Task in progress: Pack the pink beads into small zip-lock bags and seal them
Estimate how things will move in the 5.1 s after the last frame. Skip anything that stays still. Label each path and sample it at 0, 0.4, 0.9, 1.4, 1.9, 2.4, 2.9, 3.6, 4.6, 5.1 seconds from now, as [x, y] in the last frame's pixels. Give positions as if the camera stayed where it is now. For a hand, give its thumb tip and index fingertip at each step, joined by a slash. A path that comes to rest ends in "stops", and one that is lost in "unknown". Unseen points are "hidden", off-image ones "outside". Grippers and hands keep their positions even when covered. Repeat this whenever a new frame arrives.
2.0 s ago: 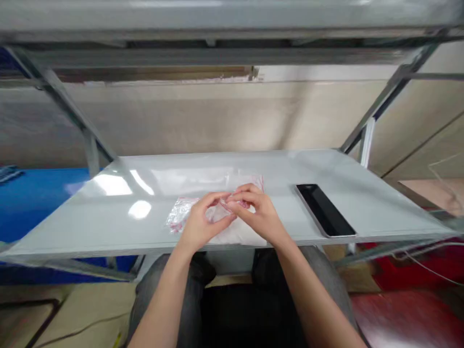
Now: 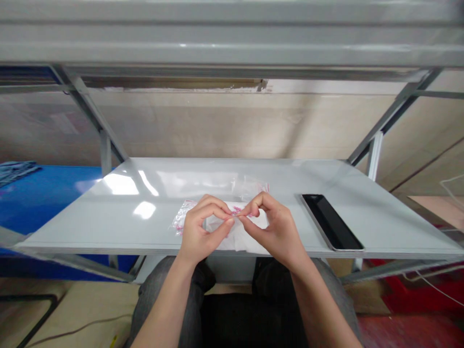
small clear zip-lock bag with red strip: [231, 223] [234, 223] [236, 220] [236, 217] [231, 220] [230, 218] [182, 211] [183, 218] stops
small clear zip-lock bag with red strip: hidden hidden hidden hidden hidden hidden hidden [240, 188] [237, 194] [230, 203]
left hand: [234, 218]/[232, 224] [231, 218]/[230, 220] [228, 216]/[229, 218] [226, 213]/[226, 210] [223, 214]/[224, 217] [220, 211]/[221, 213] [177, 194]/[176, 195] [226, 191]/[228, 188] [224, 193]/[223, 184] [231, 200]/[230, 204]
right hand: [242, 215]/[255, 219] [248, 214]/[257, 216] [252, 211]/[258, 213] [255, 209]/[258, 209] [247, 216]/[246, 209] [242, 210]/[250, 207] [195, 232]/[191, 204] [252, 185]/[247, 180] [250, 198]/[250, 202] [239, 208]/[243, 212]

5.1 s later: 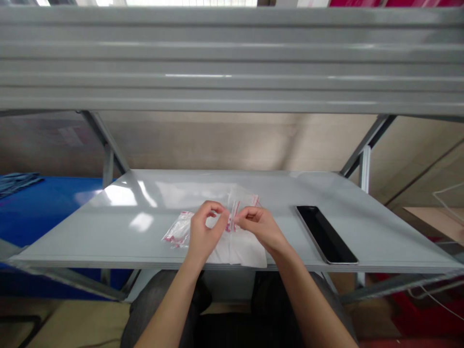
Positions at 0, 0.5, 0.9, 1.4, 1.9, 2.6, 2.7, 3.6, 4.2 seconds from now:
small clear zip-lock bag with red strip: [225, 216] [228, 225] [226, 226] [227, 225] [227, 225] [223, 223] [220, 222] [226, 225] [223, 225]
left hand: [226, 212]/[225, 216] [232, 220]/[230, 231] [226, 223]/[223, 234] [238, 231]/[233, 214] [243, 232]/[239, 212] [237, 228]/[233, 206] [234, 225]/[229, 204] [240, 233]/[238, 213] [236, 230]/[235, 212]
right hand: [233, 220]/[238, 224] [233, 221]/[236, 226] [234, 223]/[236, 230] [243, 221]/[245, 226] [244, 224]/[242, 225] [251, 208]/[247, 215] [253, 212]/[252, 216] [237, 218]/[234, 217] [250, 225]/[249, 227]

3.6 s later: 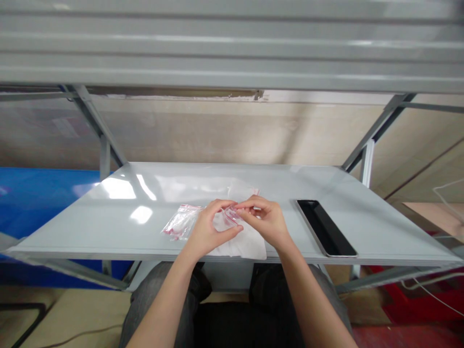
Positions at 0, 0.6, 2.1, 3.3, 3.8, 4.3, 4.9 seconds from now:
left hand: [240, 226]/[238, 206] [236, 223]/[235, 205] [239, 226]/[237, 207] [238, 225]/[236, 207] [239, 225]/[238, 208] [233, 224]/[233, 206] [228, 215]/[224, 218]
right hand: [237, 211]/[234, 210] [250, 218]/[249, 221] [253, 215]/[248, 215] [251, 214]/[250, 216] [247, 206]/[245, 206] [232, 221]/[230, 218] [243, 215]/[253, 210]

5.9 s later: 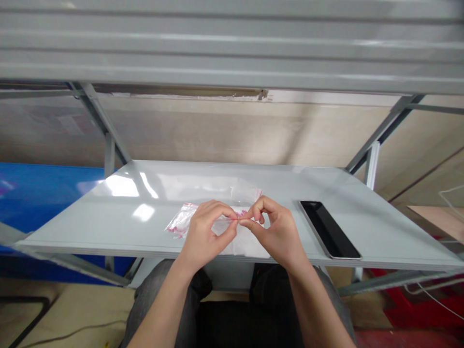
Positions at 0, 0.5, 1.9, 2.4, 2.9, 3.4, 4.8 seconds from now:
small clear zip-lock bag with red strip: [236, 227] [230, 229] [189, 232] [176, 216] stops
small clear zip-lock bag with red strip: hidden hidden hidden [241, 193] [233, 187] [228, 205] [231, 215]
left hand: [235, 219]/[236, 224] [228, 215]/[225, 224] [201, 189]/[205, 180] [238, 193]/[243, 193] [217, 189]/[220, 182] [218, 201]/[220, 198] [244, 229]/[239, 195]
right hand: [243, 217]/[259, 223] [243, 217]/[260, 226] [245, 187]/[238, 185] [253, 202]/[239, 195] [248, 192]/[244, 193] [236, 207]/[238, 211] [245, 215]/[247, 219]

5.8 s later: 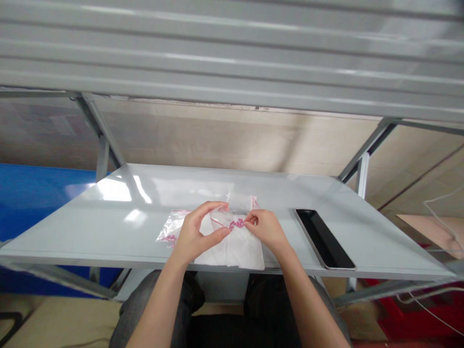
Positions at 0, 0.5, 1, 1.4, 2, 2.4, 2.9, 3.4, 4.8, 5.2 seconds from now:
small clear zip-lock bag with red strip: [216, 220] [223, 225] [216, 221] [219, 222] [216, 221] [221, 221] [211, 219] [213, 220] [224, 228] [221, 236]
left hand: [229, 228]/[227, 207] [237, 231]/[234, 212] [229, 223]/[226, 208] [231, 226]/[230, 209] [230, 223]/[226, 208] [232, 225]/[230, 210] [224, 218]/[222, 207] [226, 219]/[223, 208] [211, 216]/[213, 222] [214, 234]/[222, 227]
right hand: [249, 224]/[245, 226] [236, 218]/[232, 218] [243, 226]/[240, 227] [241, 213]/[240, 213] [240, 223]/[240, 226] [239, 214]/[237, 214] [233, 228]/[230, 230] [233, 226]/[232, 228] [239, 219]/[247, 216] [232, 225]/[244, 227]

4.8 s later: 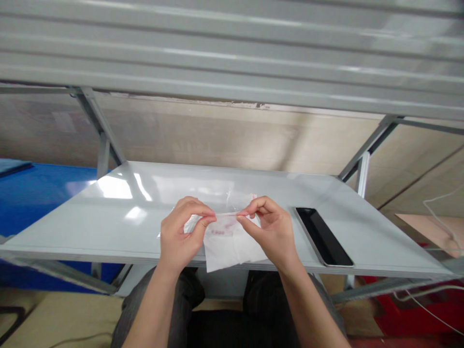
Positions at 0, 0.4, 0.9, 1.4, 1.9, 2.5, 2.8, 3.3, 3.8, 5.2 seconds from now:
small clear zip-lock bag with red strip: [224, 225] [220, 234] [219, 238] [217, 234] [216, 237] [188, 222] [177, 220] [171, 223] stops
small clear zip-lock bag with red strip: hidden hidden hidden hidden hidden hidden hidden [241, 193] [241, 196] [225, 219]
left hand: [212, 213]/[213, 219] [214, 231]/[222, 224] [214, 223]/[216, 229] [213, 219]/[213, 225] [218, 225]/[217, 232] [183, 202]/[184, 205] [170, 201]/[168, 196] [187, 201]/[190, 194] [220, 215]/[227, 212] [215, 211]/[215, 208]
right hand: [239, 216]/[247, 214] [232, 222]/[244, 224] [230, 224]/[240, 231] [235, 221]/[239, 227] [225, 223]/[225, 228] [206, 240]/[203, 210] [191, 253]/[191, 214] [249, 213]/[234, 207] [250, 214]/[234, 204] [232, 225]/[233, 228]

